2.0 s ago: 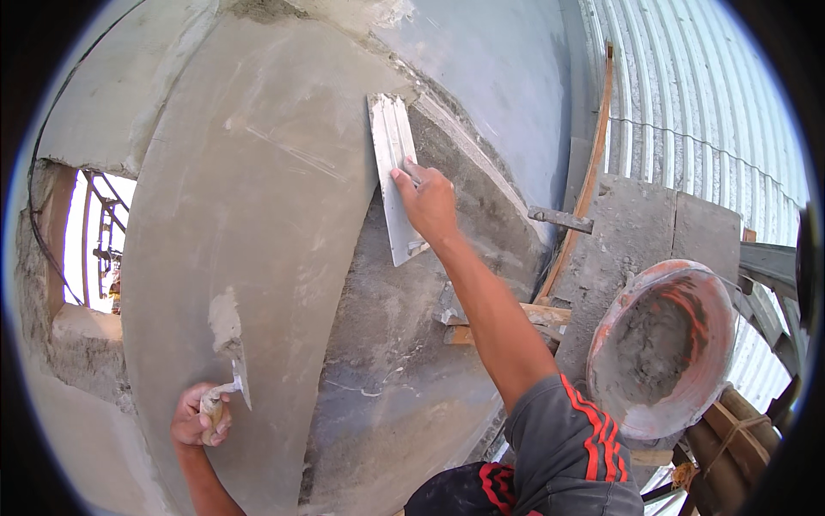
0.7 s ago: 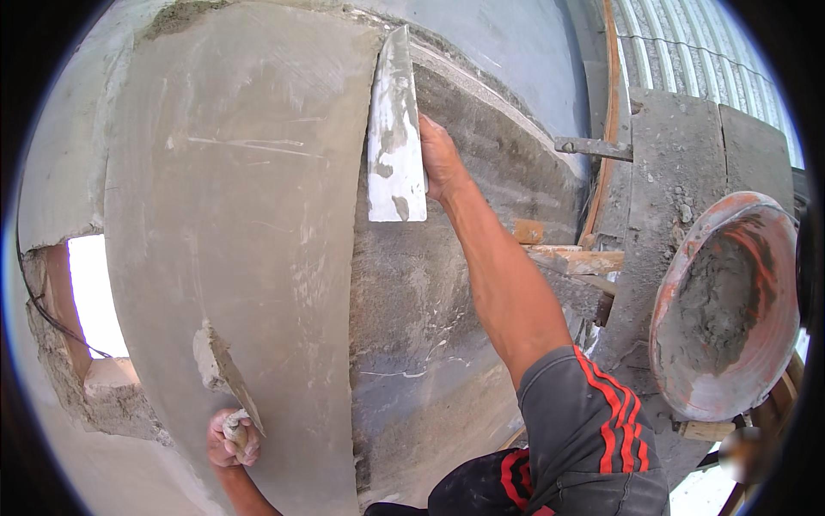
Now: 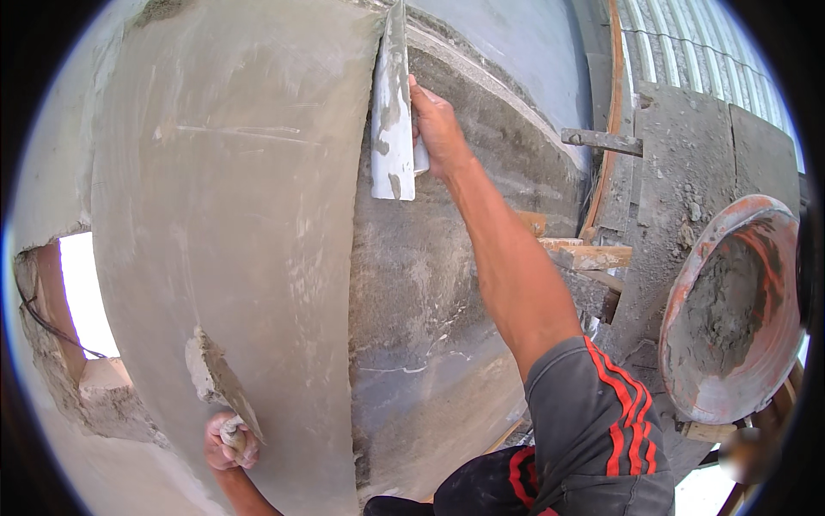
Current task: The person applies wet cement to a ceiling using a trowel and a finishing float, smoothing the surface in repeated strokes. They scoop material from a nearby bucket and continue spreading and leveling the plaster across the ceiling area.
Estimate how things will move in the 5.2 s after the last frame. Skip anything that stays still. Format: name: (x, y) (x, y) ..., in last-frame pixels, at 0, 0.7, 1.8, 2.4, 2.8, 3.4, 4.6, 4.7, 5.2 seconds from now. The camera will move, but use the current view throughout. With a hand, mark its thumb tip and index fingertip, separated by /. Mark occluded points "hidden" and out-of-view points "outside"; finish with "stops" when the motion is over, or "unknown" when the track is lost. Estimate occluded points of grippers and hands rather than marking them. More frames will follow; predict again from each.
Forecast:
white rectangular finishing float: (393, 110) (421, 100) (416, 117) (404, 129) (393, 143) (398, 127) (387, 120) (391, 120) (437, 113)
cement-covered pointed trowel: (219, 384) (232, 384) (232, 385) (225, 388) (219, 389) (220, 390) (229, 398) (229, 398) (223, 393)
right hand: (410, 77)/(389, 99) (433, 77)/(423, 98) (440, 83)/(412, 101) (426, 98)/(404, 117) (405, 112)/(388, 134) (410, 100)/(392, 123) (396, 122)/(403, 106) (398, 115)/(406, 102) (457, 80)/(427, 90)

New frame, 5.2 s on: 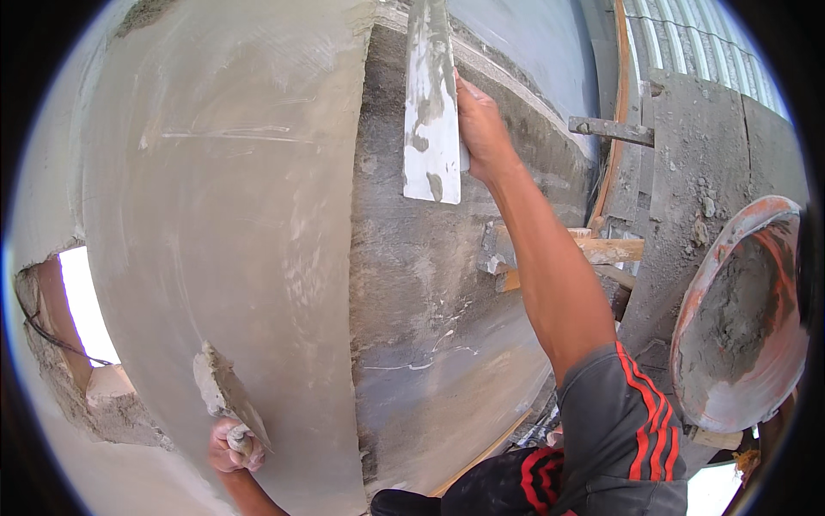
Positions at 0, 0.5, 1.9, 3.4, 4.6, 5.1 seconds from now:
white rectangular finishing float: (432, 103) (395, 125) (415, 67) (410, 145) (410, 118) (395, 140)
cement-covered pointed trowel: (226, 397) (218, 399) (303, 411) (266, 412) (222, 408) (225, 410)
left hand: (230, 461)/(242, 429) (224, 460)/(235, 427) (255, 475)/(267, 440) (247, 469)/(259, 437) (228, 462)/(234, 430) (229, 460)/(233, 423)
right hand: (451, 68)/(421, 80) (405, 85)/(385, 112) (416, 51)/(424, 80) (422, 143)/(413, 144) (424, 81)/(403, 108) (402, 102)/(388, 131)

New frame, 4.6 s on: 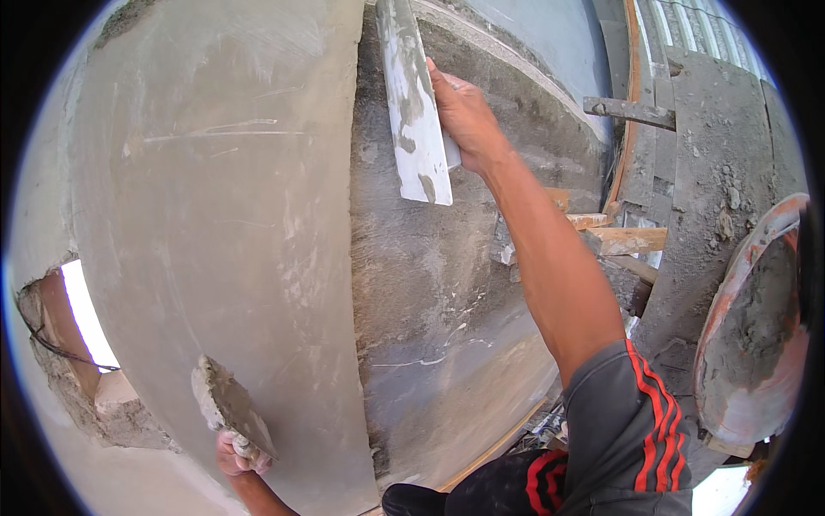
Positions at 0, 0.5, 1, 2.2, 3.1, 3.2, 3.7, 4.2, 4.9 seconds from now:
white rectangular finishing float: (412, 101) (396, 125) (430, 154) (423, 75) (439, 119) (431, 110) (423, 94) (429, 75) (426, 69)
cement-covered pointed trowel: (228, 409) (232, 411) (242, 414) (276, 424) (266, 416) (267, 414) (269, 417) (262, 410) (262, 412)
left hand: (235, 463)/(241, 431) (236, 461)/(239, 423) (245, 471)/(250, 429) (257, 478)/(259, 442) (252, 475)/(266, 436) stops
right hand: (425, 60)/(405, 90) (402, 83)/(389, 116) (442, 140)/(425, 161) (414, 55)/(421, 67) (440, 121)/(446, 107) (433, 112)/(440, 96) (421, 109)/(429, 88) (421, 80)/(433, 67) (416, 71)/(427, 59)

